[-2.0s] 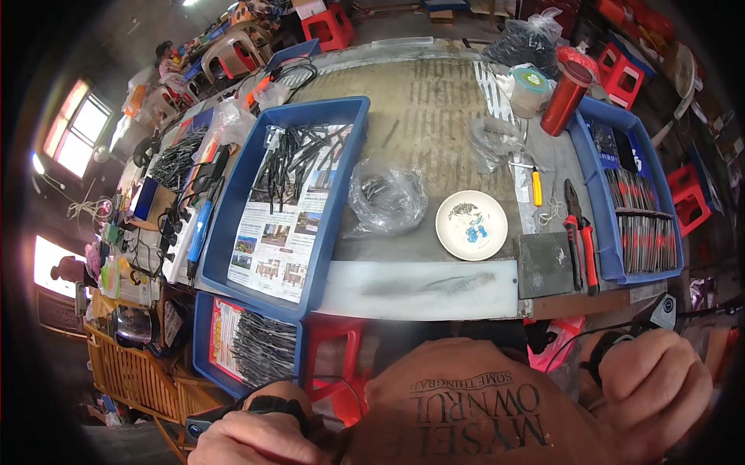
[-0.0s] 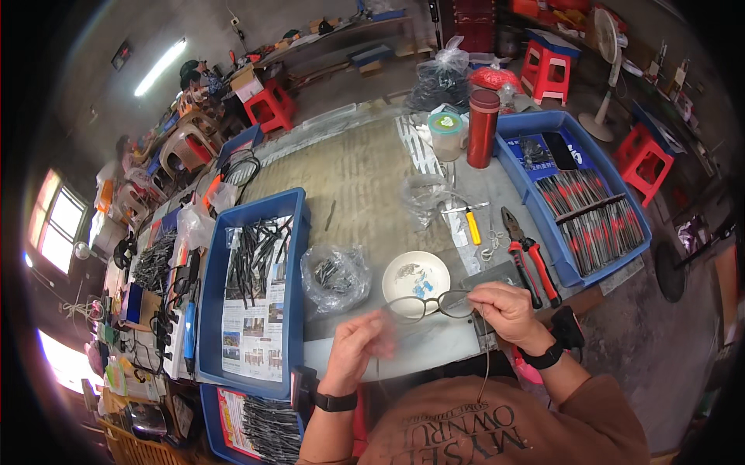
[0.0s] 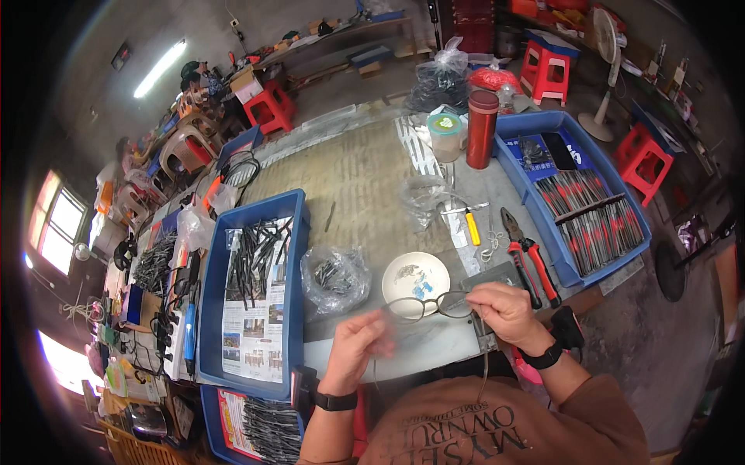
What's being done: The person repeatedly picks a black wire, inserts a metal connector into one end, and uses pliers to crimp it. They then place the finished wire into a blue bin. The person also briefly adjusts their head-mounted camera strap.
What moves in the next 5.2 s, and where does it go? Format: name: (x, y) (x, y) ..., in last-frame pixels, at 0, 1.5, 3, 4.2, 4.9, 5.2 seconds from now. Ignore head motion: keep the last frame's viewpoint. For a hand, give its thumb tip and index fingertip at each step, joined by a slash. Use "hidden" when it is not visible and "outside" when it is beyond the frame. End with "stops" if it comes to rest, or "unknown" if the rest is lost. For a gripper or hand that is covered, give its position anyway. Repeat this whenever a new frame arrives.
dark-rimmed eyeglasses: (431, 306) (361, 206) (368, 211) stops
left hand: (379, 321)/(388, 319) (335, 220)/(341, 223) (395, 224)/(394, 213) (419, 248)/(414, 239) (413, 255)/(406, 247) (413, 265)/(408, 255)
right hand: (478, 304)/(470, 298) (514, 317)/(513, 306) (497, 320)/(495, 309) (409, 354)/(407, 336) (407, 360)/(399, 345) (406, 366)/(396, 349)

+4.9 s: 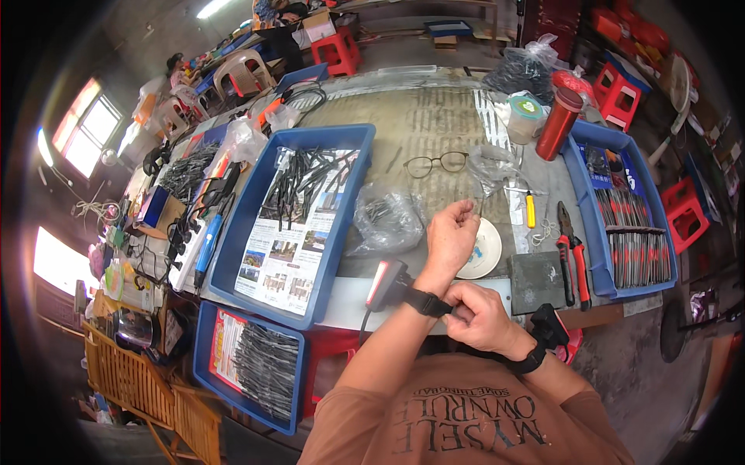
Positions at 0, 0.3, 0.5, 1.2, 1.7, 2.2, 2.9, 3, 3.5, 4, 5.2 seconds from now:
left hand: (473, 217)/(467, 208) (471, 226)/(467, 216) (468, 232)/(464, 223) (431, 264)/(436, 250) (398, 270)/(400, 255) (368, 249)/(367, 233) (395, 290)/(397, 273) (407, 296)/(410, 281) (407, 304)/(404, 285) (401, 308)/(400, 280) (412, 294)/(410, 273)
right hand: (447, 317)/(444, 299) (443, 323)/(438, 303) (438, 324)/(428, 309) (416, 313)/(416, 311) (391, 337)/(389, 323) (379, 348)/(378, 333) (394, 355)/(397, 344) (394, 354)/(399, 344) (400, 341)/(398, 337) (393, 346)/(401, 333) (395, 346)/(390, 324)

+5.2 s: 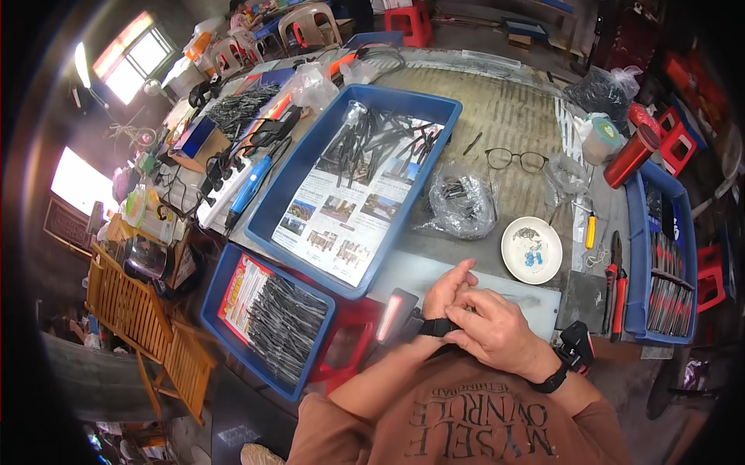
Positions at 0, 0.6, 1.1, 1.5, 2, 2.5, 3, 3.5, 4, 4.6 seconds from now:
left hand: (471, 285)/(472, 263) (474, 325)/(474, 293) (463, 335)/(473, 319) (438, 293)/(436, 273) (443, 301)/(445, 286) (457, 326)/(461, 293) (477, 335)/(474, 287) (476, 343)/(476, 295) (467, 375)/(481, 325) (457, 381)/(480, 320)
right hand: (450, 337)/(453, 313) (445, 340)/(460, 334) (441, 336)/(442, 336) (431, 346)/(433, 329) (431, 347)/(433, 342) (448, 346)/(451, 342) (468, 347)/(470, 338) (467, 351)/(475, 343) (458, 381)/(460, 372) (447, 373)/(457, 374)

